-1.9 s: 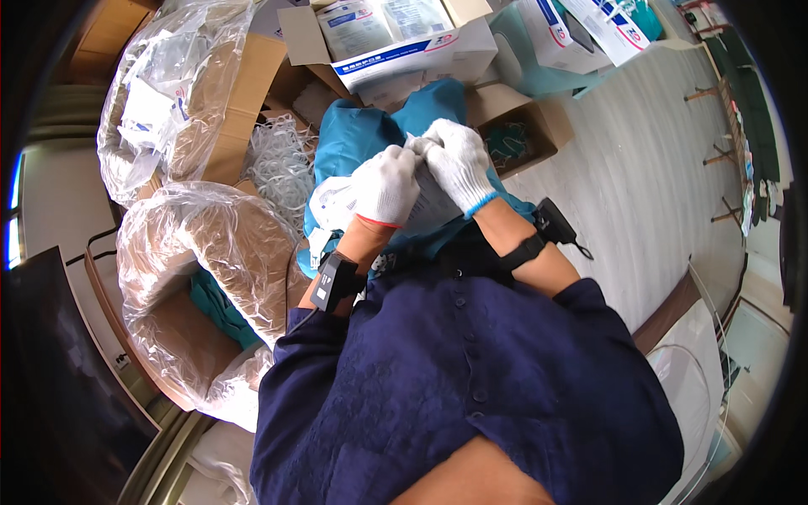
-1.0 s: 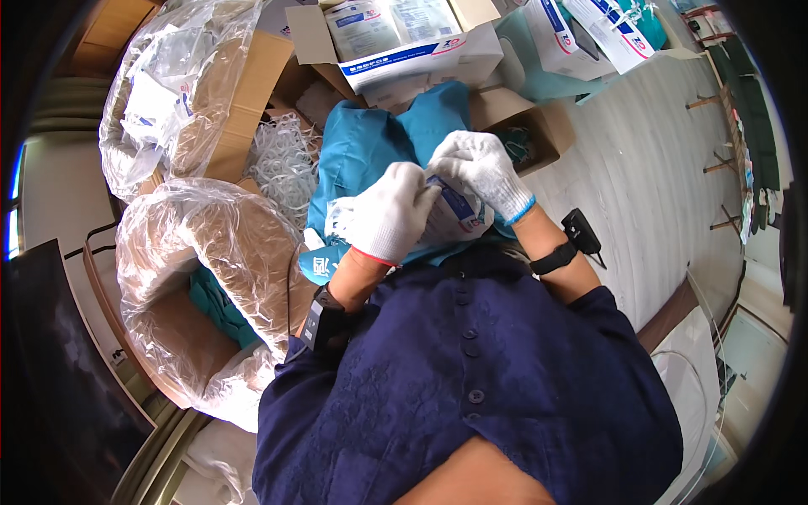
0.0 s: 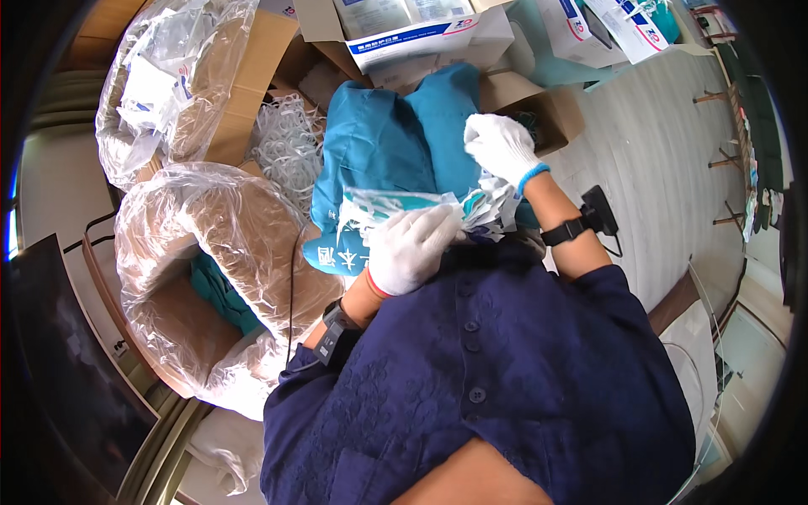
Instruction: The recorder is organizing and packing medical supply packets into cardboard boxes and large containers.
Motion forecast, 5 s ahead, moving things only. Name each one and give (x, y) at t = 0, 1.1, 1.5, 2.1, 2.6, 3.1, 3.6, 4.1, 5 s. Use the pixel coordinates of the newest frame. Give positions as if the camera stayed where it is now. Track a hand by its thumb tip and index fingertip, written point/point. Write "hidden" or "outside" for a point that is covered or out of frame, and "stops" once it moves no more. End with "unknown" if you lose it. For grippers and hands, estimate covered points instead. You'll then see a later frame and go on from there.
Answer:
bunch of white mask packets: (436, 215) (431, 200) (465, 195) (458, 203) (481, 213) (541, 129) (543, 147) (535, 130) (541, 145)
left hand: (443, 235)/(455, 217) (463, 246)/(458, 220) (451, 202)/(461, 191) (450, 172)/(444, 164) (487, 225)/(481, 222) (506, 85)/(507, 101) (521, 112)/(512, 125) (507, 103)/(505, 87) (472, 99)/(466, 91)
right hand: (472, 142)/(474, 136) (435, 184)/(437, 170) (484, 148)/(474, 138) (468, 163)/(468, 161) (480, 122)/(486, 130) (600, 157)/(543, 143) (557, 172)/(546, 187) (551, 142)/(553, 153) (561, 154)/(564, 163)

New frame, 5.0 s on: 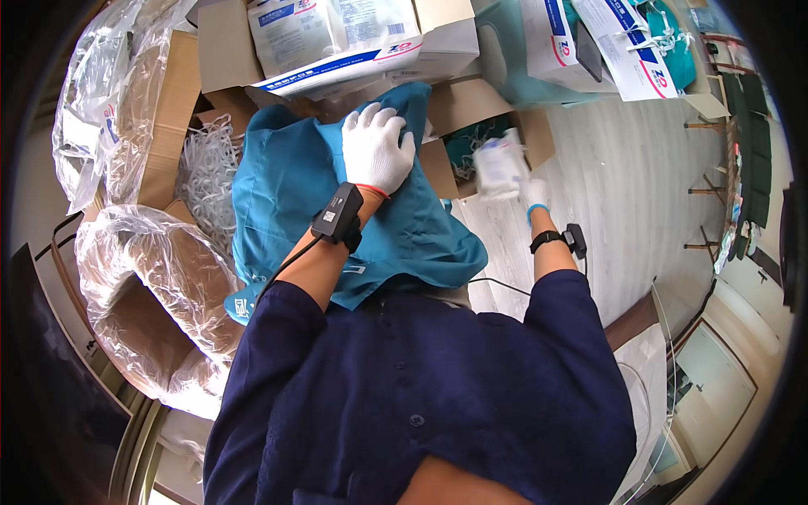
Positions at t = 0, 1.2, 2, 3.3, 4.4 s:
bunch of white mask packets: (499, 165) (378, 97) (76, 138) stops
bunch of white mask packets: (375, 19) (375, 19) (375, 19) (354, 103) (347, 239)
left hand: (407, 134)/(402, 124) (356, 134)/(344, 114) (128, 100)/(109, 107) (345, 125)/(334, 89) (339, 225)/(339, 213)
right hand: (520, 177)/(523, 186) (470, 165)/(457, 160) (390, 72)/(396, 63) (335, 191)/(355, 135) (444, 119)/(436, 82)

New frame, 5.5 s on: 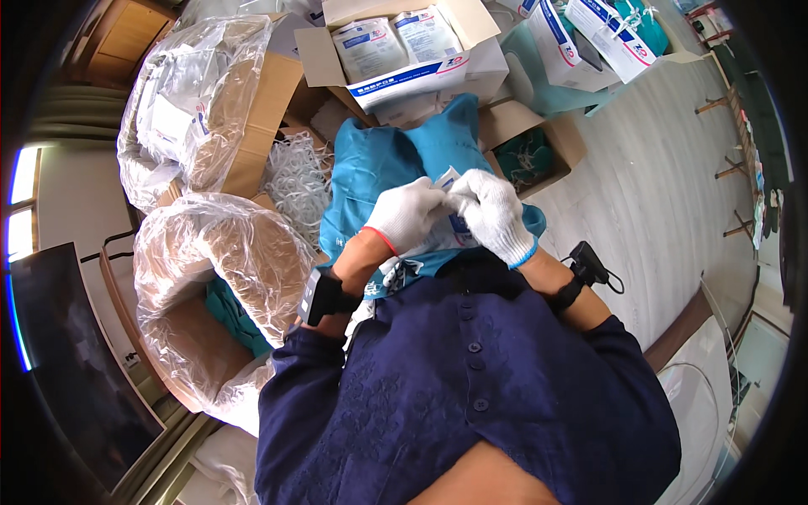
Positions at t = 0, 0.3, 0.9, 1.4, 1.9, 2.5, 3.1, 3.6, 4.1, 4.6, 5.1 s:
bunch of white mask packets: (442, 222) (443, 191) (433, 209) (436, 212) (447, 205) (435, 217) (415, 238) (442, 242) (513, 157) (539, 158) (533, 174)
left hand: (441, 208)/(439, 206) (464, 196)/(461, 193) (425, 193)/(417, 196) (427, 189)/(419, 185) (442, 211)/(446, 205) (426, 205)/(423, 201) (398, 211)/(391, 218) (400, 190)/(398, 191) (479, 113)/(478, 131) (493, 134)/(487, 128) (466, 147)/(473, 134)
right hand: (453, 195)/(459, 193) (455, 137)/(467, 145) (458, 165)/(460, 165) (432, 185)/(435, 177) (453, 142)/(462, 146) (433, 177)/(434, 174) (399, 196)/(407, 192) (464, 164)/(469, 169) (546, 200)/(531, 191) (559, 169)/(559, 183) (549, 169)/(556, 175)

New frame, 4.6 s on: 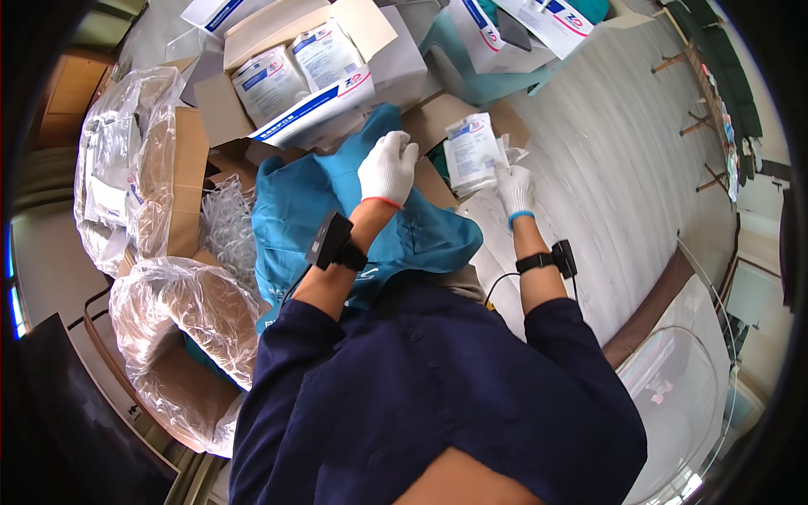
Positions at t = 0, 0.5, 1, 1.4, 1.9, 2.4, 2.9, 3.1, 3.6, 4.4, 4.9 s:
bunch of white mask packets: (473, 154) (473, 168) (508, 153) (443, 143) (153, 151) (105, 199) stops
bunch of white mask packets: (270, 86) (270, 86) (270, 86) (270, 86) (270, 86) (270, 86) (271, 76) (267, 73) (258, 98) (317, 243) (327, 248)
left hand: (408, 147)/(403, 141) (381, 167)/(385, 153) (386, 163)/(390, 151) (474, 192)/(455, 154) (169, 155)/(166, 150) (180, 159)/(169, 159) (296, 181)/(279, 176) (295, 178)/(278, 174) (280, 168)/(251, 155) (341, 221)/(324, 177) (344, 220)/(344, 213)
right hand: (495, 164)/(498, 178) (489, 161)/(498, 166) (530, 170)/(524, 175) (497, 177)/(486, 179) (410, 153)/(409, 163) (338, 90)/(340, 92) (274, 104)/(295, 64) (277, 92)/(292, 66) (291, 90)/(302, 86) (349, 212)/(353, 193) (344, 215)/(347, 212)

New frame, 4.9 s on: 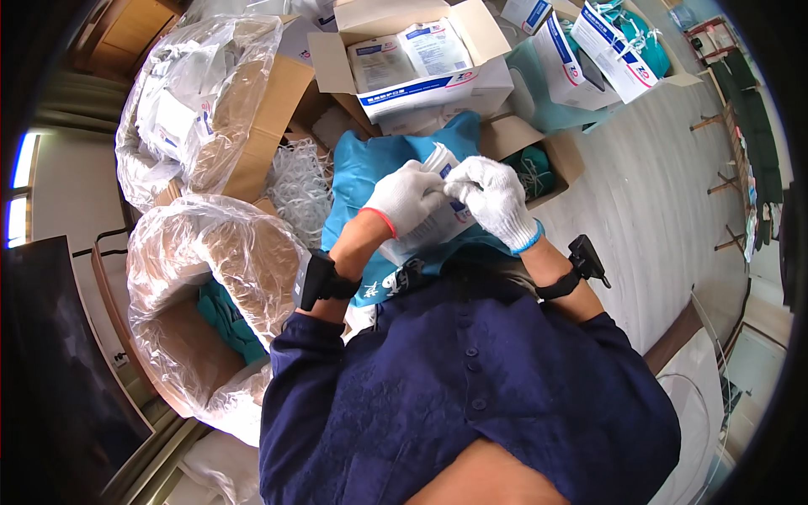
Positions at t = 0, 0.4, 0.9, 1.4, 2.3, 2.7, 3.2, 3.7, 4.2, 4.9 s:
bunch of white mask packets: (429, 212) (451, 204) (452, 210) (456, 212) (462, 215) (462, 211) (455, 222) (444, 224) (462, 230) (449, 236)
left hand: (439, 196)/(437, 191) (469, 200)/(467, 199) (443, 204)/(432, 203) (451, 209)/(447, 195) (466, 221)/(469, 218) (449, 215)/(443, 213) (449, 211)/(441, 209) (441, 194)/(439, 192) (450, 230)/(455, 229) (445, 203)/(427, 206)
right hand: (451, 187)/(453, 185) (462, 146)/(469, 154) (482, 181)/(483, 169) (463, 191)/(467, 180) (469, 158)/(473, 166) (482, 164)/(480, 147) (470, 198)/(470, 178) (451, 187)/(457, 181) (466, 167)/(471, 168) (446, 189)/(451, 188)

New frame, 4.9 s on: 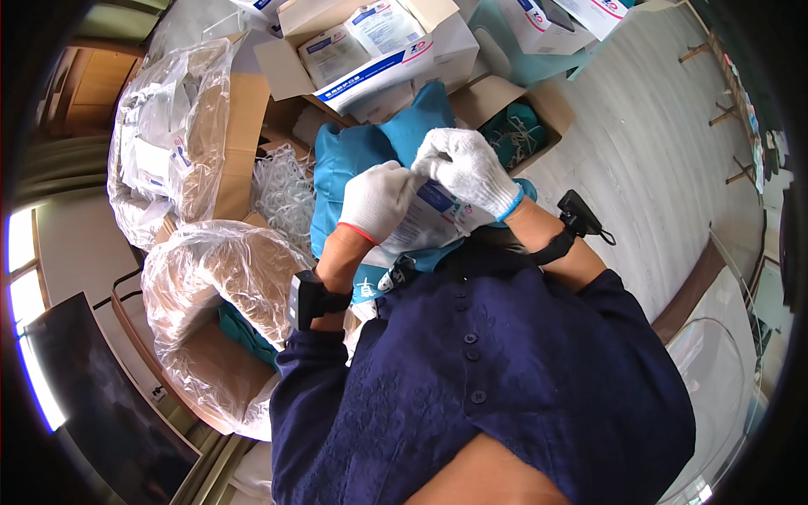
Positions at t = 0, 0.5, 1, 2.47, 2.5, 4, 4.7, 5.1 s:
bunch of white mask packets: (429, 215) (451, 212) (480, 176) (528, 153) (531, 149) (433, 68) (157, 133) (167, 132)
left hand: (422, 181)/(406, 188) (452, 220)/(439, 223) (433, 103)/(448, 117) (450, 126)/(455, 116) (450, 125)/(454, 116) (419, 120)/(408, 102) (140, 141)/(144, 141) (367, 142)/(350, 130)
right hand: (418, 167)/(423, 165) (429, 146)/(441, 149) (549, 123)/(520, 120) (543, 156)/(547, 157) (545, 154)/(548, 154) (510, 119)/(499, 115) (480, 76)/(470, 76) (389, 41)/(411, 9)

